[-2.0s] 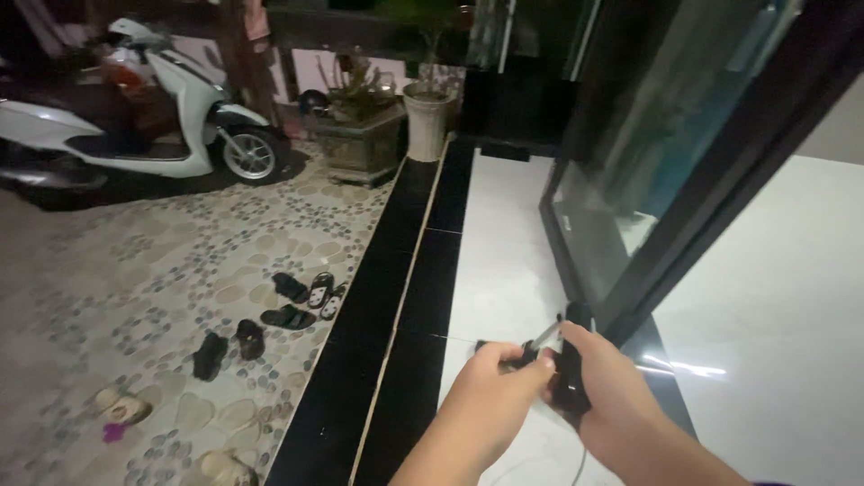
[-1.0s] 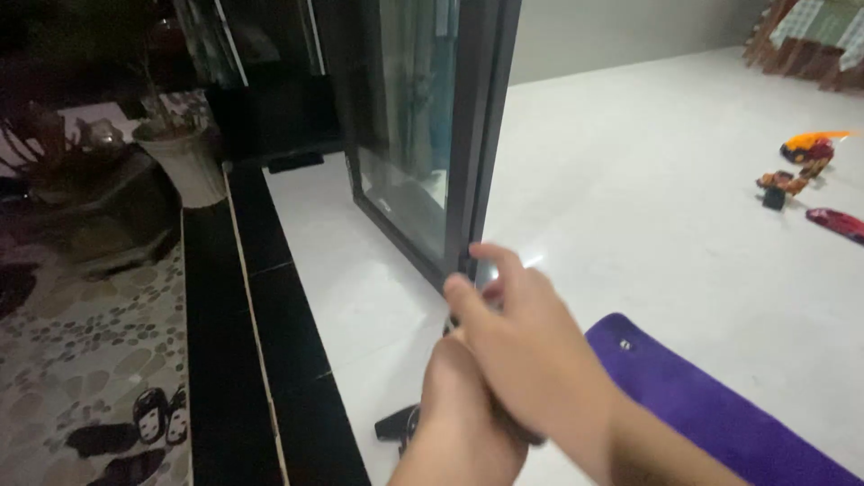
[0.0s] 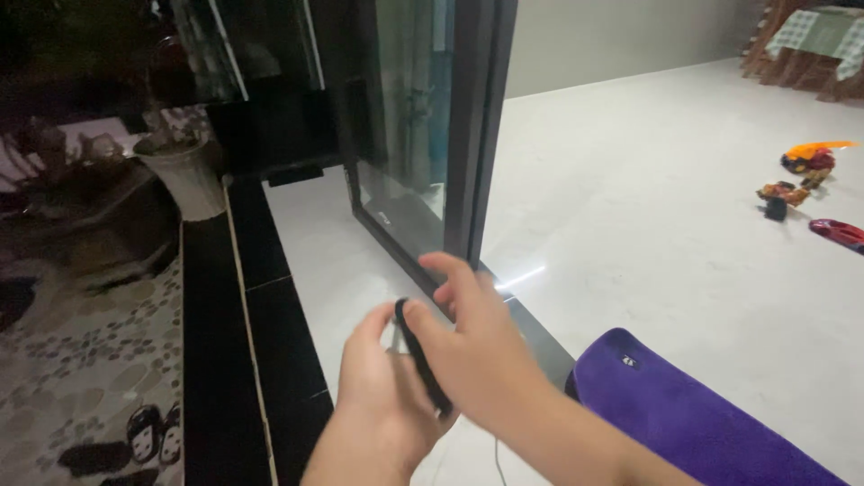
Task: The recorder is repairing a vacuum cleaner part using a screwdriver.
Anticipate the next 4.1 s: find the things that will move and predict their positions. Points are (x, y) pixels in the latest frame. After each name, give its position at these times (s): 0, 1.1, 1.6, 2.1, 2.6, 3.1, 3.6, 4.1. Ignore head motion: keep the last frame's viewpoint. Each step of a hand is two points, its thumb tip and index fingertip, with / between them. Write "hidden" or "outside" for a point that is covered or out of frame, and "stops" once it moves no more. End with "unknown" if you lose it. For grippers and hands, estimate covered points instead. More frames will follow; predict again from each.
black corded stick vacuum cleaner: (413, 348) (406, 355) (432, 314) (431, 315) (421, 328) (396, 350) (416, 336) (411, 349)
left hand: (386, 304)/(443, 322) (388, 362)/(450, 385) (367, 335)/(469, 340) (387, 339)/(471, 344) (369, 352)/(454, 367) (323, 371)/(390, 372) (337, 360)/(403, 358) (369, 354)/(444, 356)
right hand: (415, 308)/(429, 260) (423, 388)/(423, 327) (439, 311)/(440, 262) (445, 313)/(442, 272) (429, 336)/(438, 294) (422, 327)/(458, 298) (423, 281)/(447, 248) (396, 344)/(422, 279)

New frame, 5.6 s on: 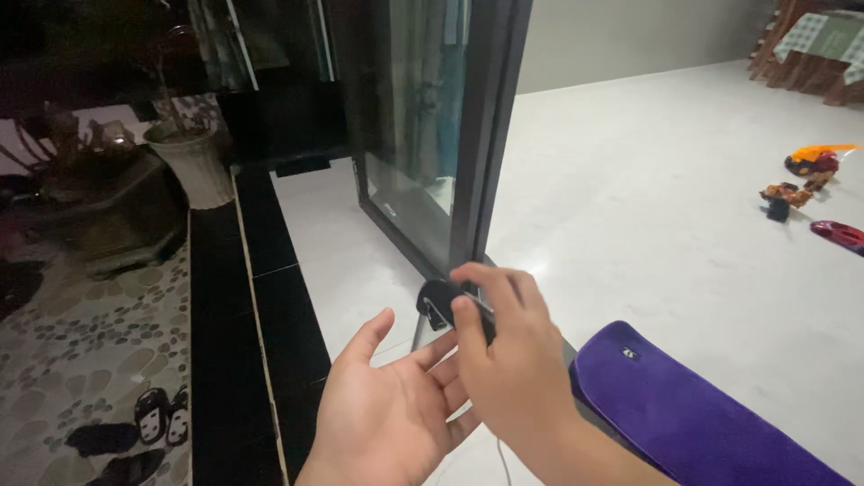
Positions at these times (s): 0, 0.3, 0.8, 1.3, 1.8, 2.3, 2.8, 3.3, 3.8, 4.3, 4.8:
black corded stick vacuum cleaner: (435, 305) (417, 360) (440, 321) (449, 310) (434, 355) (412, 310) (413, 342) (441, 333) (467, 319) (487, 319) (464, 343)
left hand: (383, 321)/(471, 335) (387, 359)/(454, 383) (384, 320)/(458, 353) (401, 327)/(486, 348) (424, 343)/(493, 360) (356, 303)/(444, 334) (345, 287)/(447, 310) (408, 291)/(499, 317) (422, 307)/(493, 334) (453, 306)/(538, 320) (442, 331)/(507, 354)
right hand: (465, 303)/(461, 277) (452, 376)/(475, 319) (437, 326)/(456, 274) (425, 317)/(445, 266) (453, 382)/(461, 327) (443, 305)/(450, 261) (425, 265)/(407, 259) (447, 342)/(427, 339) (462, 369)/(454, 364) (556, 327)/(531, 314) (509, 395)/(479, 377)

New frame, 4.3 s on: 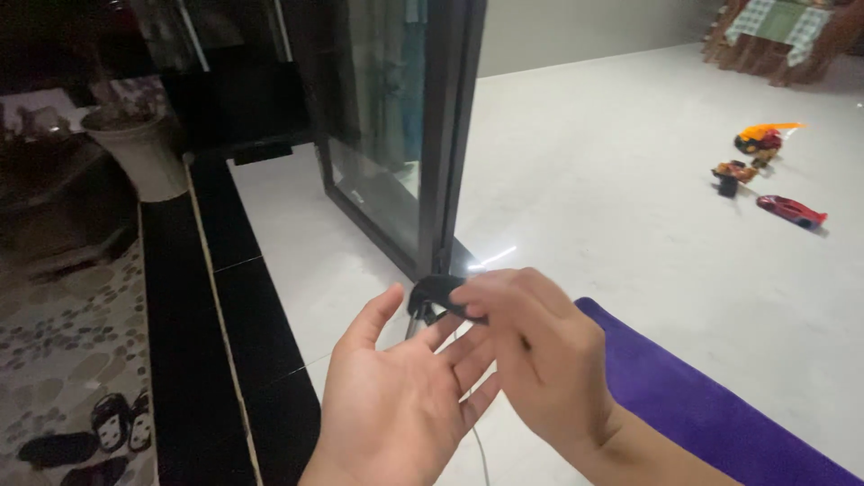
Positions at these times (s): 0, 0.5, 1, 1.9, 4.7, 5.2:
black corded stick vacuum cleaner: (429, 302) (413, 329) (311, 360) (329, 348) (329, 362) (326, 360)
left hand: (397, 291)/(485, 301) (391, 318)/(458, 338) (246, 340)/(345, 359) (290, 359)/(374, 382) (347, 280)/(337, 301) (342, 277)/(334, 299)
right hand: (499, 308)/(472, 296) (459, 378)/(427, 362) (306, 389)/(325, 297) (368, 383)/(349, 308) unknown

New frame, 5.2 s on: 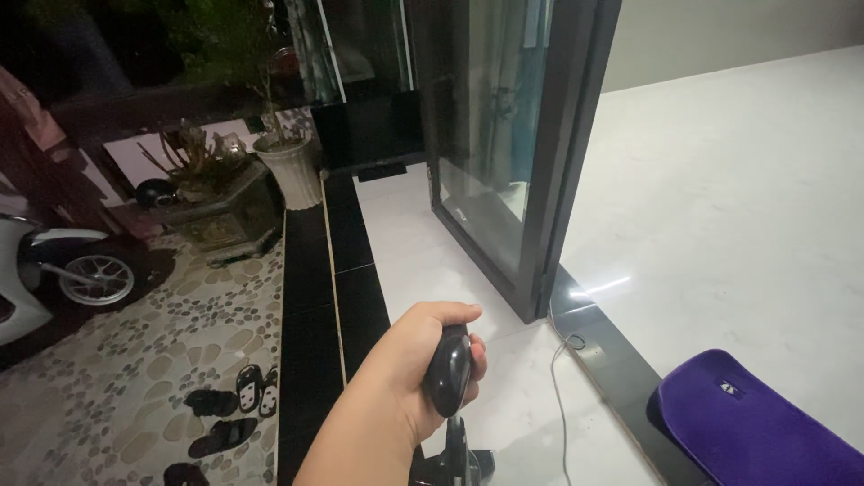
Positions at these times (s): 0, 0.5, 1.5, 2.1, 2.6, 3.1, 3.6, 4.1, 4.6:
black corded stick vacuum cleaner: (450, 394) (450, 388) (491, 374) (527, 365) (478, 361) (509, 364) (486, 345) (484, 342) (539, 329)
left hand: (471, 311)/(461, 332) (472, 313)/(464, 329) (485, 277)/(522, 295) (521, 318)/(550, 338) (482, 357)/(499, 370) (504, 281)/(526, 296) (479, 293)/(497, 310) (486, 335)/(518, 339) (508, 262)/(545, 283)

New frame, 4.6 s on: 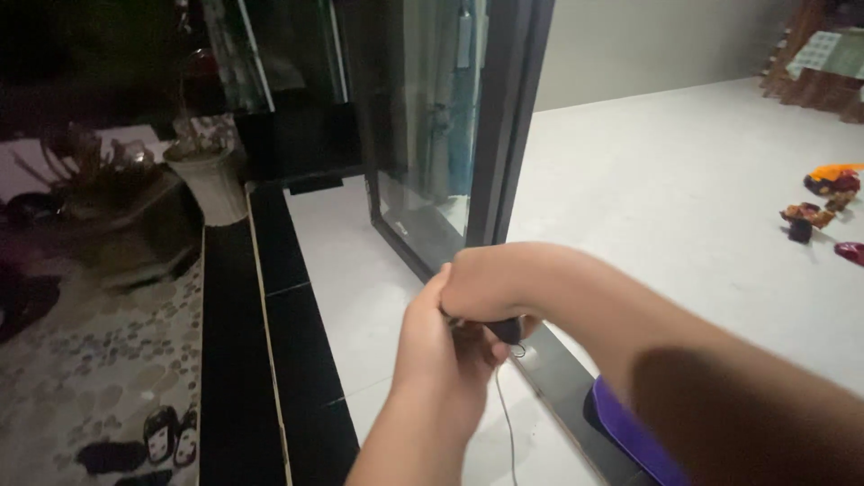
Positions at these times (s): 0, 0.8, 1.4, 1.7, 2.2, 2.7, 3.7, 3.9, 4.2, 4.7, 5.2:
black corded stick vacuum cleaner: (478, 329) (424, 381) (456, 333) (461, 333) (432, 384) (475, 360) (460, 355) (456, 356) (436, 357) (445, 367) (481, 347)
left hand: (447, 269)/(481, 287) (453, 392)/(468, 411) (464, 315)/(506, 357) (463, 323)/(514, 361) (489, 428)/(478, 446) (471, 313)/(492, 346) (422, 329)/(458, 344) (420, 320)/(447, 349) (421, 362)/(439, 366) (454, 411)/(464, 422) (441, 363)/(472, 374)
right hand: (456, 309)/(466, 328) (447, 411)/(450, 359) (473, 321)/(473, 308) (461, 324)/(476, 311) (478, 420)/(478, 385) (497, 320)/(500, 298) (458, 318)/(459, 308) (463, 315)/(456, 307) (439, 346)/(427, 338) (501, 390)/(495, 354) (473, 360)/(494, 343)

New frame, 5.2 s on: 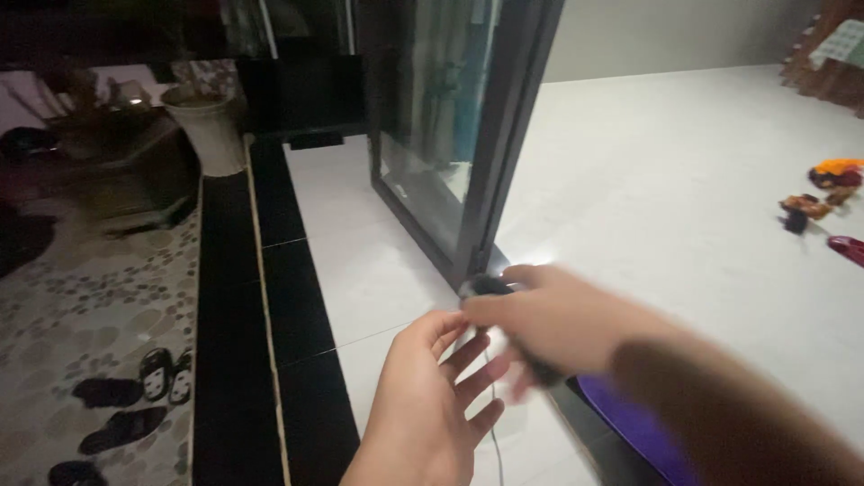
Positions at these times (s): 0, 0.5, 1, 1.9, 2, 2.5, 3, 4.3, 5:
black corded stick vacuum cleaner: (483, 300) (476, 313) (456, 314) (547, 310) (536, 312) (490, 317) (545, 306) (526, 294) (508, 228)
left hand: (444, 309)/(472, 325) (437, 302)/(474, 321) (413, 321)/(437, 333) (484, 346)/(503, 338) (486, 347)/(508, 340) (419, 345)/(440, 329) (480, 325)/(507, 325) (517, 275)/(550, 316) (517, 226)/(521, 251)
right hand: (476, 309)/(496, 298) (457, 295)/(483, 267) (492, 370)/(494, 300) (579, 328)/(567, 280) (562, 336)/(550, 284) (536, 362)/(531, 292) (553, 323)/(547, 289) (527, 296)/(516, 274) (516, 250)/(506, 228)

